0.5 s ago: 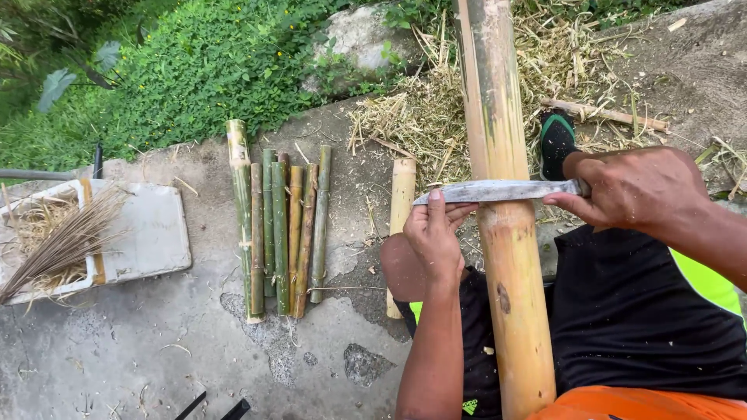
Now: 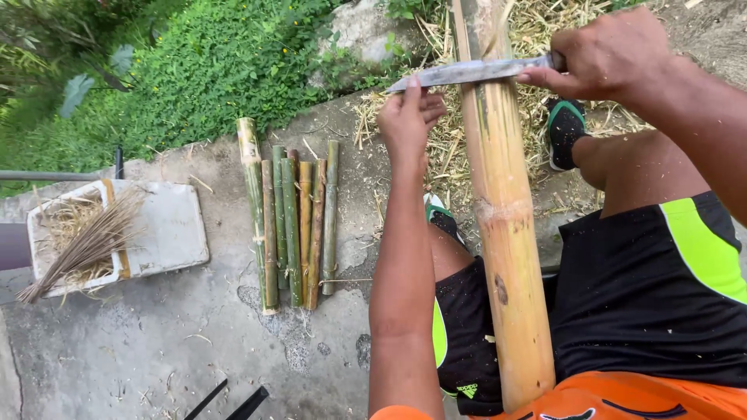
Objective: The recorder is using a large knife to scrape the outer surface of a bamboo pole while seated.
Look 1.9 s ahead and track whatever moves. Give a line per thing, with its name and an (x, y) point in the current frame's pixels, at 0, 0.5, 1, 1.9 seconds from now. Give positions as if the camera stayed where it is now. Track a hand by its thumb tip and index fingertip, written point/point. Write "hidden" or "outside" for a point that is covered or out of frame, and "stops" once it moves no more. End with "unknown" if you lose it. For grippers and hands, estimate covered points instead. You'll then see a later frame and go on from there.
large steel knife: (500, 69) (513, 120) (520, 73) (528, 132)
left hand: (410, 84)/(424, 91) (461, 131)/(449, 104) (488, 75)/(448, 73) (479, 123)/(459, 118)
right hand: (530, 82)/(579, 72) (540, 133)/(584, 112) (557, 66)/(608, 75) (565, 111)/(617, 115)

